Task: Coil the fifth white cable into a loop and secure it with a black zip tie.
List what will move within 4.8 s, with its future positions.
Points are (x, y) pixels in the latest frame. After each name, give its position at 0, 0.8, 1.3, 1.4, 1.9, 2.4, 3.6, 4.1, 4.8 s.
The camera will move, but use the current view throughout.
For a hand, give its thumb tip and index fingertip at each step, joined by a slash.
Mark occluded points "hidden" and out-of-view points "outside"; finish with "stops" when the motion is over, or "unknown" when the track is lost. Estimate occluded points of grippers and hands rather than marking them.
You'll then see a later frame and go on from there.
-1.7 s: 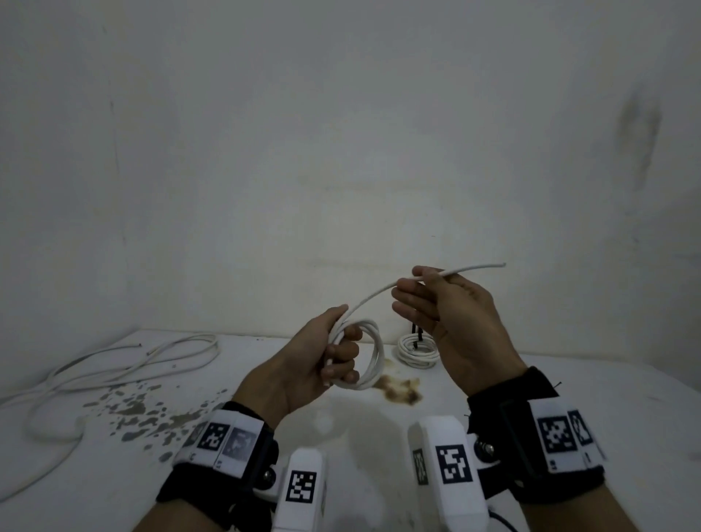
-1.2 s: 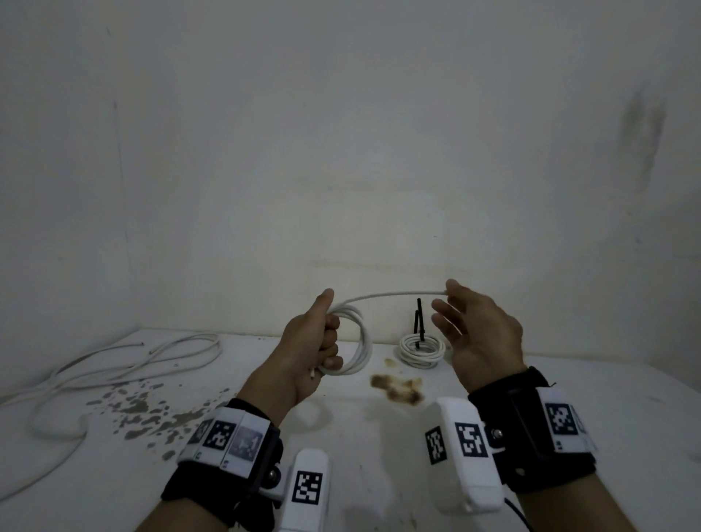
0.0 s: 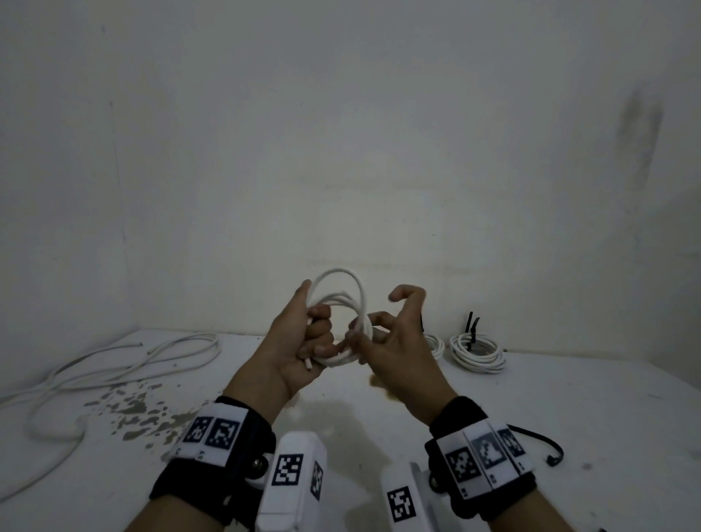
short white cable: (338, 321) (288, 318) (307, 313) (311, 312) (349, 318) (350, 397) (347, 366) (342, 379) (425, 420)
left hand: (312, 278)/(318, 315) (257, 284)/(262, 312) (281, 286)/(293, 298) (293, 279)/(313, 296) (332, 274)/(368, 324) (323, 275)/(344, 363) (341, 285)/(344, 350) (338, 294)/(339, 354) (421, 360)/(424, 393)
right hand: (354, 335)/(377, 303) (372, 336)/(360, 339) (333, 343)/(320, 346) (324, 329)/(322, 331) (341, 331)/(359, 333) (331, 329)/(338, 349) (359, 316)/(356, 331) (343, 348)/(334, 326) (458, 392)/(434, 373)

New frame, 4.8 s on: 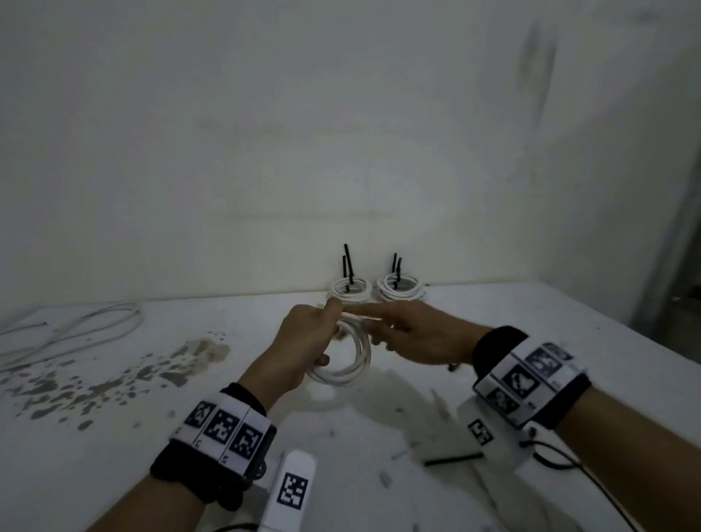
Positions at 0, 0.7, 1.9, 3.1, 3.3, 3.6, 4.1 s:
short white cable: (341, 351) (401, 359) (265, 336) (245, 316) (245, 318) (254, 312) (249, 314)
black zip tie: (460, 459) (452, 380) (275, 337) (232, 294) (239, 272) (259, 274) (258, 269)
left hand: (335, 299)/(339, 328) (391, 316)/(397, 342) (248, 297)/(260, 324) (240, 274)/(250, 286) (242, 270)/(253, 279) (252, 263)/(264, 260) (249, 270)/(261, 257)
right hand: (365, 322)/(346, 310) (470, 345)/(486, 360) (283, 347)/(282, 320) (242, 324)/(235, 320) (239, 294)/(239, 291) (266, 257)/(276, 233) (270, 261)/(264, 246)

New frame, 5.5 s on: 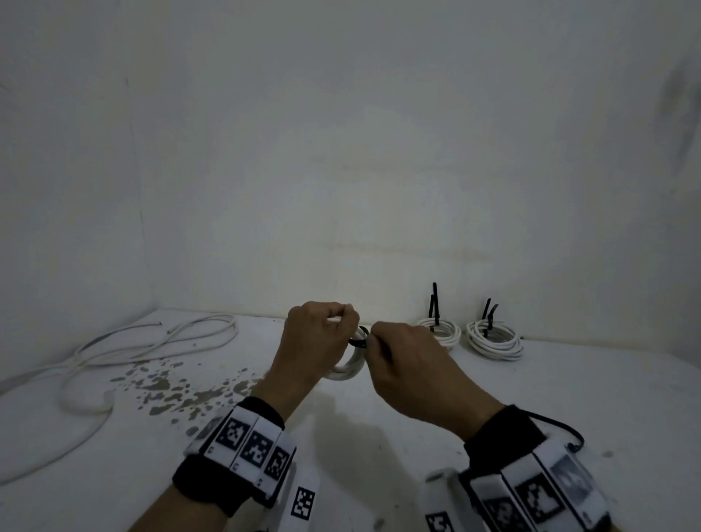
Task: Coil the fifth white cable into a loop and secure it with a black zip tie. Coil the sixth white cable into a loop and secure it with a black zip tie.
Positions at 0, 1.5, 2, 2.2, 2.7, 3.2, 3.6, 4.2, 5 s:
short white cable: (348, 355) (366, 372) (382, 340) (388, 337) stops
black zip tie: (363, 341) (365, 339) (386, 309) stops
white cable: (160, 341) (160, 341) (160, 341) (160, 341) (160, 341) (160, 341) (107, 370) (133, 292) (306, 245)
left hand: (349, 306)/(350, 326) (353, 338)/(372, 356) (358, 335)/(369, 334) unknown
right hand: (365, 342)/(385, 365) (378, 374)/(389, 380) (393, 348)/(392, 350) (391, 351)/(392, 351) (376, 345)/(370, 351) (179, 379)/(182, 380) (68, 418)/(99, 395) (129, 234)/(118, 254) (419, 127)/(397, 128)

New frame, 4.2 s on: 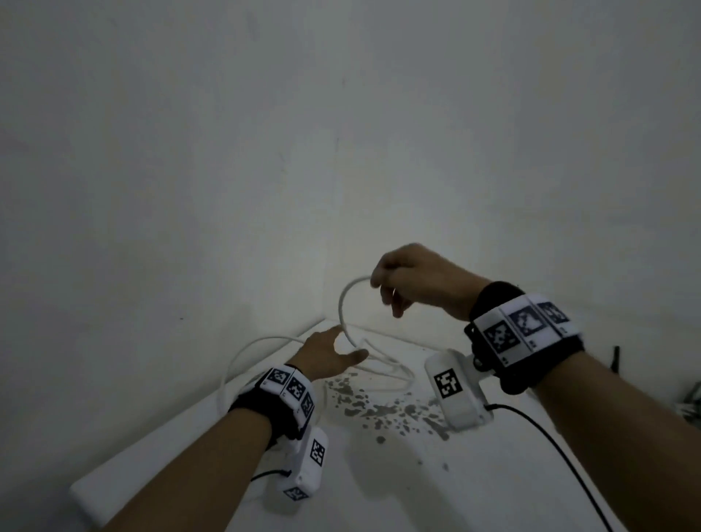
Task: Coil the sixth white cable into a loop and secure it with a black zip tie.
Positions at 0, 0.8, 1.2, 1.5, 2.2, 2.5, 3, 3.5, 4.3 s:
white cable: (345, 313) (483, 289) (507, 317) (493, 322) (499, 314) (489, 314) (481, 311) (477, 345) (525, 349)
left hand: (367, 350)/(343, 328) (510, 359)/(457, 336) (479, 323)/(486, 328) (514, 290)/(523, 304) (508, 336)/(482, 350) (441, 336)/(414, 357) (500, 346)/(480, 366) (455, 300)/(477, 296) (541, 336)/(525, 357)
right hand: (385, 281)/(376, 296) (681, 208)/(654, 210) outside/(696, 337) (662, 376)/(654, 368) (609, 289)/(614, 315) (612, 314)/(607, 328) (545, 322)/(542, 338) (513, 427)/(520, 440) (608, 352)/(605, 356)

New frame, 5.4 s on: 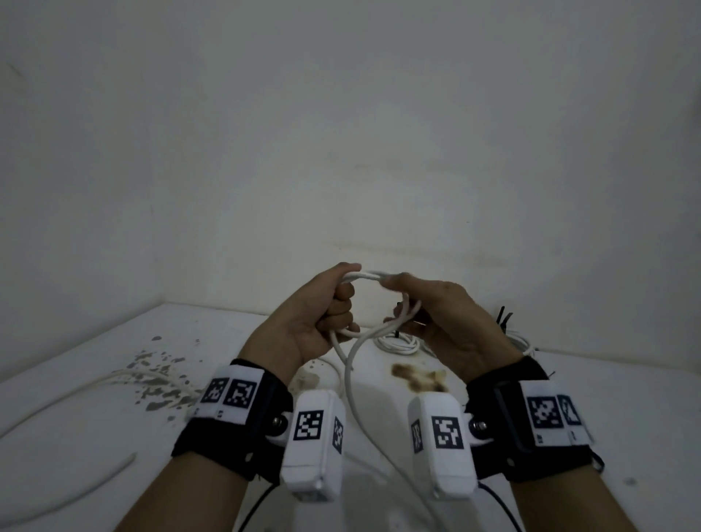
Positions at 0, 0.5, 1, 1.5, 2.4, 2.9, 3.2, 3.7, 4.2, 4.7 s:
white cable: (370, 313) (347, 328) (315, 307) (316, 301) (347, 298) (303, 277) (310, 277) (343, 283) (371, 305) (395, 310)
left hand: (362, 265)/(333, 291) (343, 291)/(321, 319) (301, 262)/(285, 292) (306, 267)/(293, 286) (335, 261)/(314, 274) (265, 252)/(274, 251) (267, 246)/(280, 249) (294, 248)/(302, 258) (360, 270)/(388, 296) (395, 261)/(419, 301)
right hand: (382, 288)/(383, 299) (432, 318)/(452, 329) (425, 321)/(452, 335) (375, 297)/(368, 257) (370, 278)/(380, 304) (402, 358)/(371, 331) (385, 362)/(361, 334) (389, 267)/(388, 297) (403, 247)/(410, 271) (411, 268)/(404, 266)

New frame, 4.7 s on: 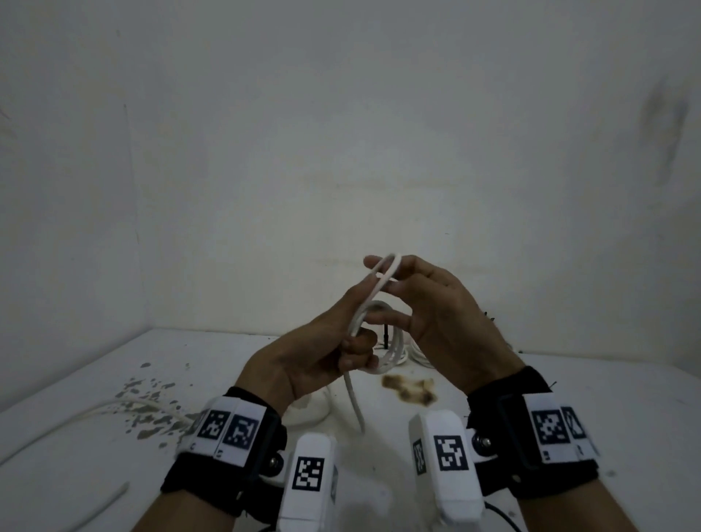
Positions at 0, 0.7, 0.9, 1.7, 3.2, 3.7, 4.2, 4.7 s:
white cable: (376, 324) (385, 353) (391, 342) (362, 340) (348, 305) (379, 302) (327, 320) (297, 316)
left hand: (373, 278)/(398, 313) (403, 328)/(413, 365) (398, 347)/(408, 352) (365, 301)/(351, 328) (321, 274)/(314, 301) (355, 279)/(353, 300) (311, 288)/(300, 302) (264, 296)/(254, 310)
right hand: (388, 283)/(382, 282) (366, 272)/(383, 273) (385, 263)/(397, 275) (395, 274)/(406, 296) (344, 312)/(348, 306) (401, 301)/(405, 295) (405, 306)/(422, 309) (403, 375)/(372, 346)

